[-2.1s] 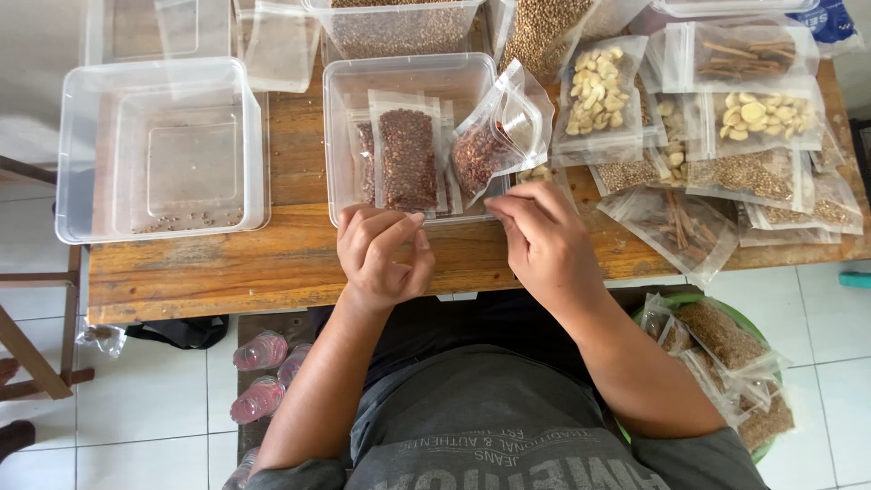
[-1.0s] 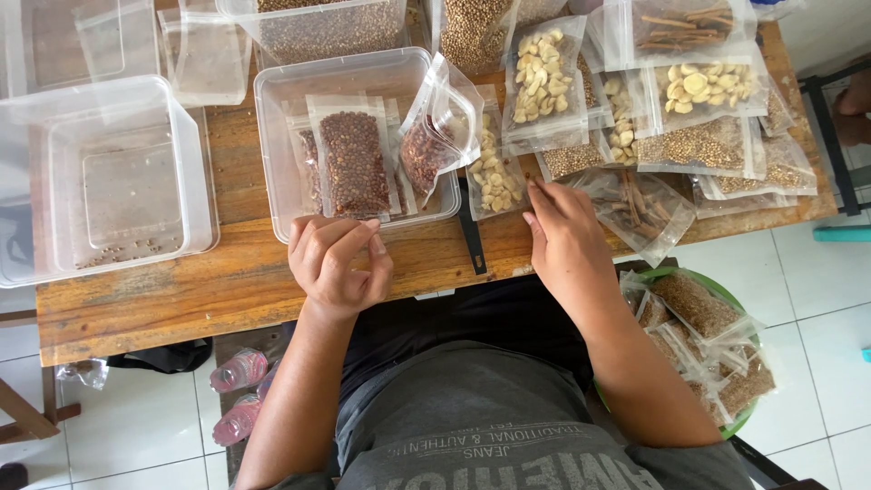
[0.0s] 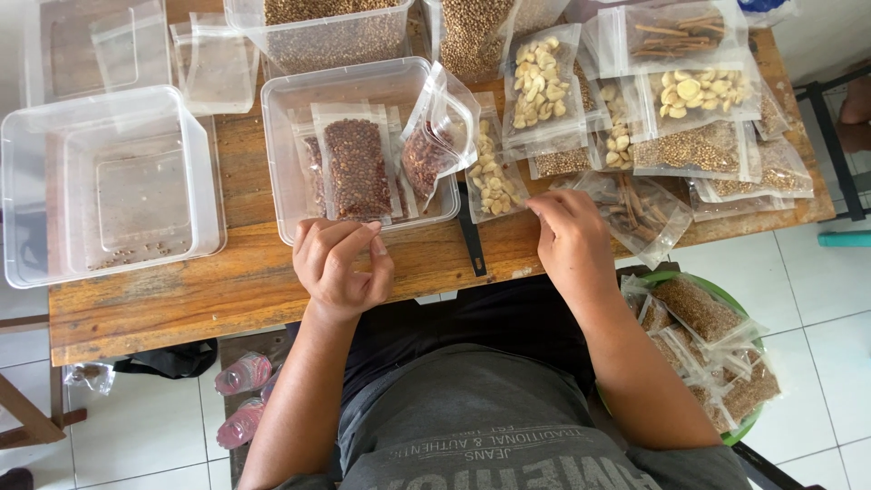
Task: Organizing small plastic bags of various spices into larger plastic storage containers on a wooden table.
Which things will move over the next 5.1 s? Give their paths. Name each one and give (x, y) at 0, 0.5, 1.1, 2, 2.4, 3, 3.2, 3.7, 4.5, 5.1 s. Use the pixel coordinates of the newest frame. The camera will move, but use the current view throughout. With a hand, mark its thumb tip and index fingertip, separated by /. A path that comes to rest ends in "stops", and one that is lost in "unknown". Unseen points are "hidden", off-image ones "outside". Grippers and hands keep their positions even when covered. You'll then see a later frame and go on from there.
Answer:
open pouch of red peppercorns: (431, 140) (431, 140) (431, 140) (431, 140) (431, 140) (431, 140) (431, 140) (431, 140) (422, 130) (399, 126)
left hand: (370, 236)/(376, 227) (368, 240)/(374, 229) (364, 242)/(372, 231) (366, 238)/(373, 228) (364, 239)/(372, 230) (364, 241)/(373, 232) (364, 241)/(372, 232) (369, 241)/(373, 232) (409, 236)/(391, 227) (369, 97)/(359, 113)
right hand: (542, 206)/(525, 206) (549, 199)/(540, 224) (439, 245)/(428, 245) (517, 174)/(497, 164) (516, 180)/(507, 167) (530, 188)/(510, 173) (535, 194)/(525, 203) (450, 206)/(444, 192) (447, 150)/(439, 102) (436, 106)/(412, 89)

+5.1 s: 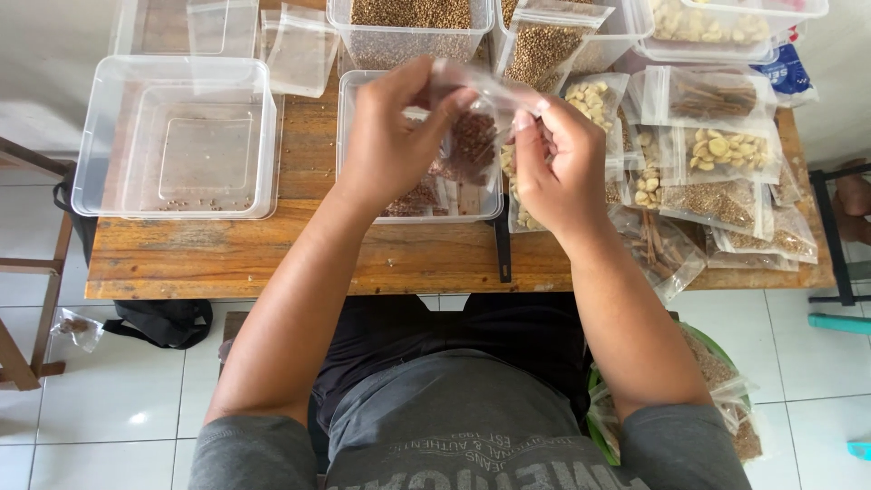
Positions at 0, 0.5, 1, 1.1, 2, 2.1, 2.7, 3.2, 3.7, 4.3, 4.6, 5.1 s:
open pouch of red peppercorns: (470, 129) (458, 96) (446, 79) stops
bag of pale nuts: (589, 109) (589, 109) (589, 109) (589, 109) (589, 109) (589, 109) (589, 109) (588, 117) (600, 120) (608, 249) (599, 257) (577, 264)
small bag of coriander seeds: hidden hidden hidden hidden hidden hidden hidden hidden hidden (622, 101) (622, 101) (596, 104)
left hand: (463, 96)/(451, 107) (436, 59)/(435, 65) (430, 57)/(439, 52) (435, 45)/(428, 45) (580, 216)/(570, 178) (566, 249)/(572, 197) (598, 242)/(581, 210) (558, 268)/(562, 262) (537, 260)/(547, 258) (595, 262)/(589, 195) (570, 237)/(572, 229) (543, 247)/(554, 234)
right hand: (517, 114)/(499, 96) (503, 61)/(494, 68) (489, 74)/(485, 44) (482, 82)/(507, 25) (648, 256)/(653, 244) (655, 257)/(655, 254) (632, 144)/(653, 122) (552, 153)/(626, 93) (633, 153)/(635, 126) (675, 241)/(668, 235) (723, 183)/(655, 189) (598, 137)/(611, 145)

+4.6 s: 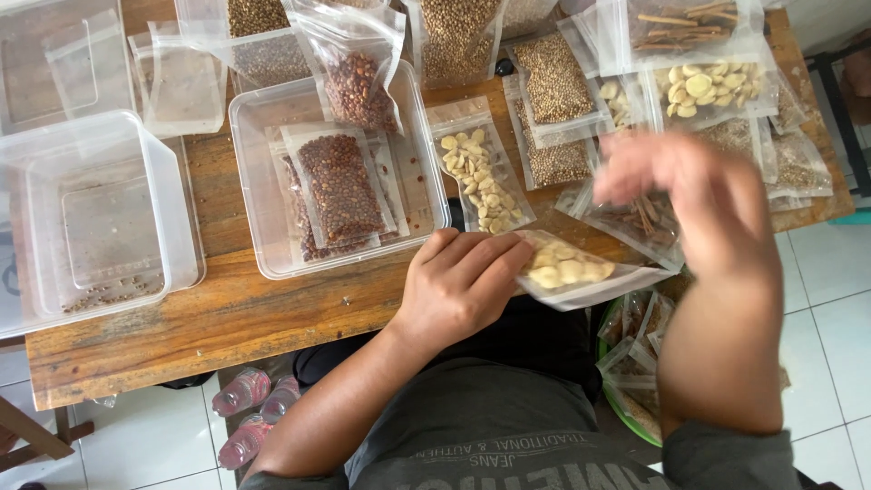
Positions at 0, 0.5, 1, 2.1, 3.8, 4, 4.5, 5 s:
bag of pale nuts: (565, 268) (539, 284) (540, 282) (548, 299) stops
small bag of coriander seeds: (553, 79) (535, 72) (587, 64) (518, 276) stops
small bag of coriander seeds: (555, 155) (555, 155) (555, 155) (526, 116) (550, 3) (543, 4) (536, 10) (536, 10)
bag of cinnamon sticks: (680, 27) (680, 27) (680, 27) (680, 27) hidden hidden (545, 107) (554, 87)
left hand: (523, 259)/(524, 247) (492, 278)/(502, 260) (505, 290)/(508, 259) (506, 296)/(482, 300) (501, 306)/(472, 307) (505, 303)/(480, 302) stops
right hand: (692, 182)/(614, 184) (547, 108)/(565, 113) (655, 30)/(621, 30) (485, 135)/(546, 93) outside outside (539, 5)/outside (553, 16)/outside

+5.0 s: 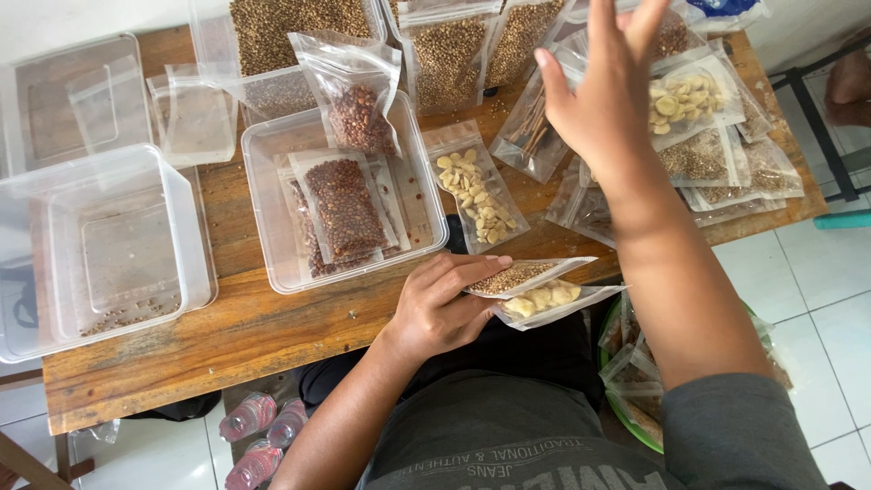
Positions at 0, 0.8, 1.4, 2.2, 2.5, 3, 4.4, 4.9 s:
bag of pale nuts: (547, 301) (571, 198) (558, 206) stops
small bag of coriander seeds: (520, 278) (530, 149) (506, 136) (491, 148) stops
sealed bag of red peppercorns: (670, 37) (670, 37) (670, 37) (645, 43) (684, 35) (768, 36) (361, 191) (361, 191)
bag of pale nut slices: (685, 101) (685, 101) (685, 101) (685, 101) (685, 101) (685, 101) (684, 116) (626, 133)
left hand: (507, 301)/(484, 305) (572, 208)/(557, 201) (556, 193)/(536, 127) (608, 243)/(609, 219) (603, 246)/(604, 226) (619, 248)/(603, 193) (526, 230)/(511, 200) (571, 218)/(575, 200)
right hand: (535, 46)/outside (627, 255)/(646, 216) (694, 214)/(718, 188) (688, 21)/(693, 20) (739, 11)/outside (844, 39)/(841, 26) (676, 130)/(733, 84) (705, 132)/(711, 109)

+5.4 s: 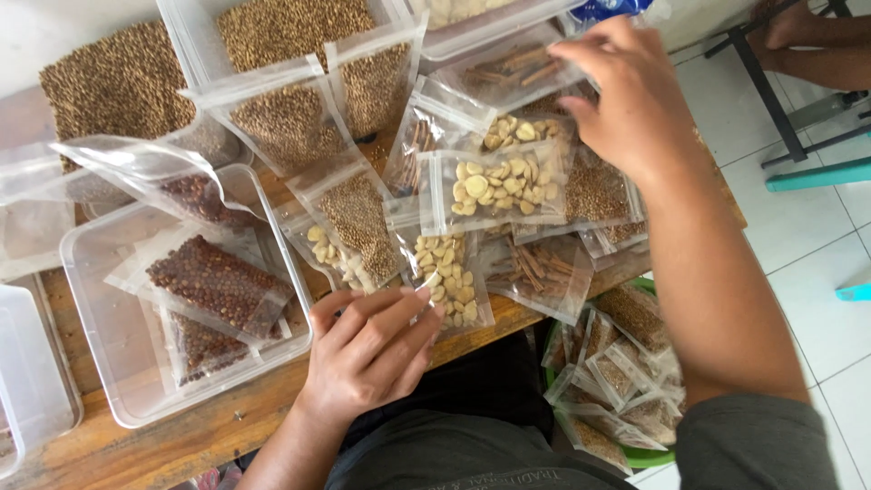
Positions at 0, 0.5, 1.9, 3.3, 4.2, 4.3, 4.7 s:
bag of cinnamon sticks: (421, 147) (421, 147) (485, 99) outside outside stops
bag of cinnamon sticks: (510, 68) (547, 29) (363, 330) outside stops
left hand: (428, 326)/(440, 314) (427, 332)/(439, 316) (360, 360)/(367, 334) outside (424, 444)/(441, 420) (461, 411)/(474, 389) (496, 368)/(492, 318)
right hand: (565, 108)/(557, 49) (626, 10)/(621, 4) (575, 98)/(593, 86) (166, 477)/(152, 470) (506, 336)/(519, 304) (511, 326)/(527, 295) (525, 324)/(544, 297)

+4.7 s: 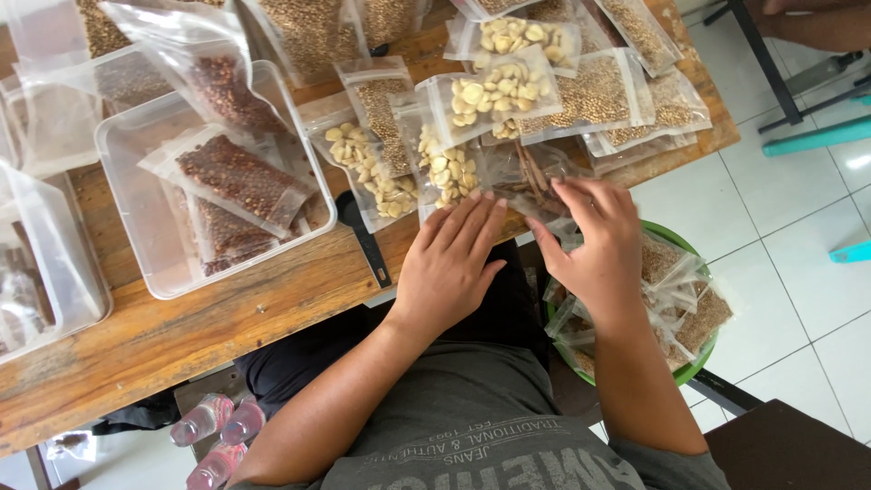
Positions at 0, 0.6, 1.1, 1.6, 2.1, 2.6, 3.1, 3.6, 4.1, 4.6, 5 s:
bag of cinnamon sticks: (533, 181) (558, 191) (542, 195) (3, 316) outside hidden hidden hidden hidden hidden hidden
bag of cinnamon sticks: hidden hidden hidden hidden hidden (641, 155) (641, 155) (665, 147) (666, 128) (716, 114) (777, 104)
left hand: (507, 259)/(504, 202) (512, 255)/(505, 201) (514, 272)/(477, 202) (88, 298)/(48, 309) (6, 285)/outside (88, 243)/(43, 252) (528, 232)/(528, 189) (588, 160)/(643, 107) (575, 173)/(608, 140) (549, 179)/(588, 136) (563, 202)/(608, 137)
right hand: (533, 218)/(552, 186) (567, 227)/(573, 209) (573, 223)/(566, 226) (385, 289)/(379, 279) (358, 300)/(351, 297) (553, 202)/(546, 202) (646, 150)/(700, 109) (656, 146)/(716, 121) (705, 135)/(748, 135) (783, 112)/(811, 110) outside

